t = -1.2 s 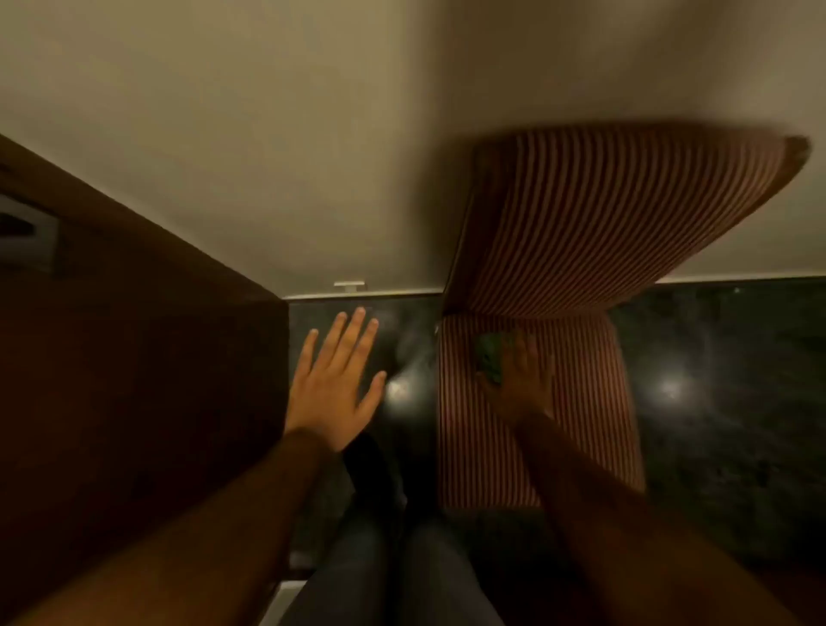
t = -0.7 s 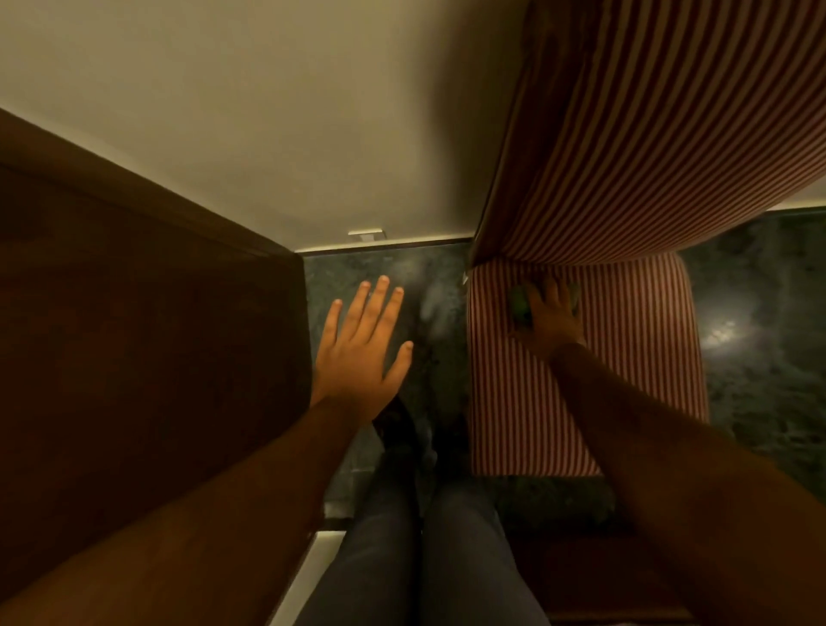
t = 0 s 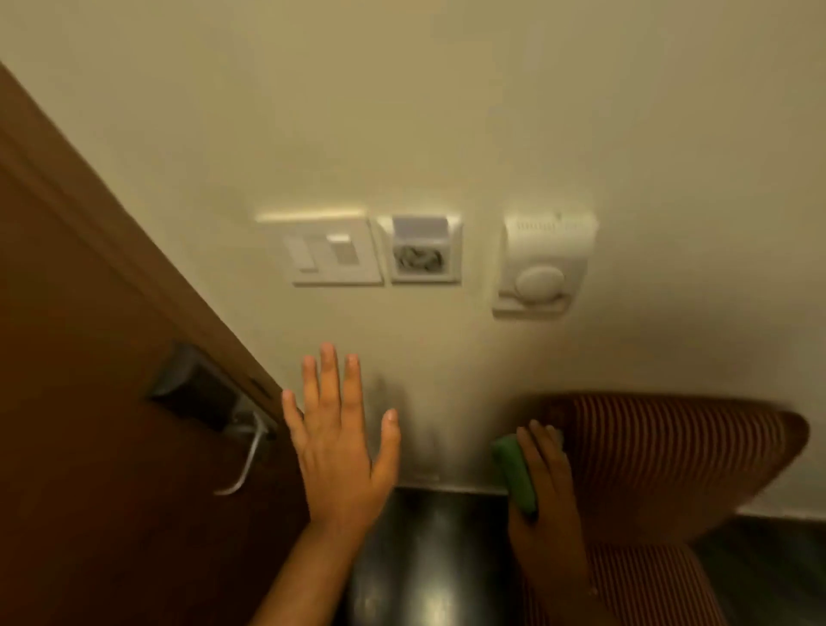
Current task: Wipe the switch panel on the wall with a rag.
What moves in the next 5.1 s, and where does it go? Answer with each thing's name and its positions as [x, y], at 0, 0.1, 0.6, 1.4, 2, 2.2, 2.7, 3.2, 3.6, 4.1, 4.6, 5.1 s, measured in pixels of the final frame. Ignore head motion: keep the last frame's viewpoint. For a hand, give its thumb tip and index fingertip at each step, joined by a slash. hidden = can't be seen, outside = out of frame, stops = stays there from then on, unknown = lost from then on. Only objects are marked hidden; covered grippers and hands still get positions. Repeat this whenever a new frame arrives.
green rag: [521, 467] [510, 429] [435, 279] [438, 287] [437, 295] [388, 290] [376, 288] [369, 291] [398, 281] [390, 285] [398, 282] [419, 290]
left hand: [385, 409]/[339, 351] [356, 329]/[282, 261] outside [322, 20]/outside [319, 74]/outside [317, 70]/outside [315, 67]/outside [313, 64]/outside [316, 72]/outside [316, 74]/outside [322, 75]/outside [322, 80]/outside
right hand: [518, 482]/[524, 423] [506, 436]/[520, 384] [422, 302]/[422, 245] [416, 298]/[441, 251] [431, 309]/[453, 262] [375, 304]/[385, 253] [363, 301]/[377, 254] [356, 303]/[363, 255] [386, 295]/[399, 243] [374, 301]/[379, 249] [386, 299]/[392, 249] [409, 297]/[422, 255]

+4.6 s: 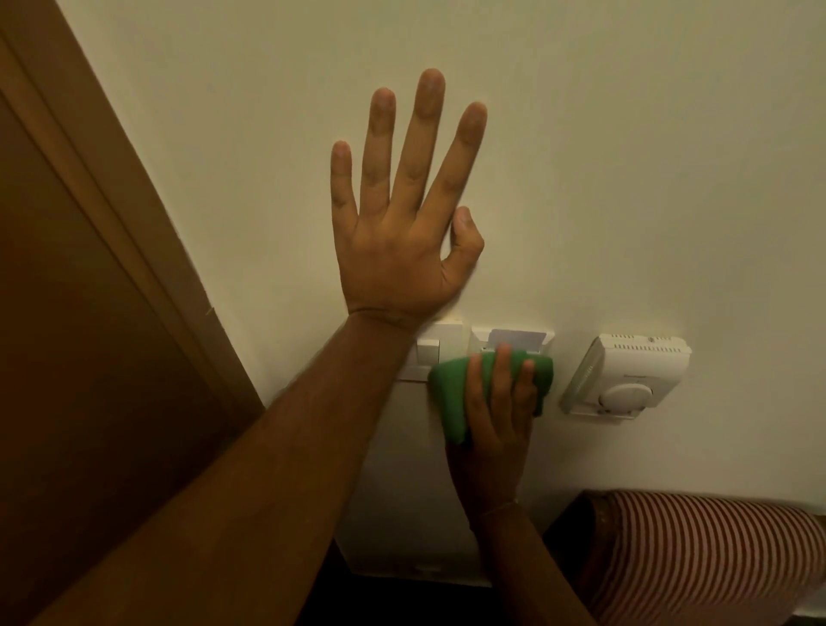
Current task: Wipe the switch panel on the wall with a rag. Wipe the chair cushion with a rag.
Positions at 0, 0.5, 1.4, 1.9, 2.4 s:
green rag: [483, 386] [503, 395] [461, 389] [584, 448] outside
left hand: [450, 200]/[441, 113] [448, 204]/[442, 116] [447, 203]/[442, 115] [457, 223]/[444, 123] outside/[551, 611]
right hand: [459, 398]/[488, 357] [488, 400]/[511, 361] [432, 400]/[454, 360] [552, 464]/[585, 402] outside/[643, 620]

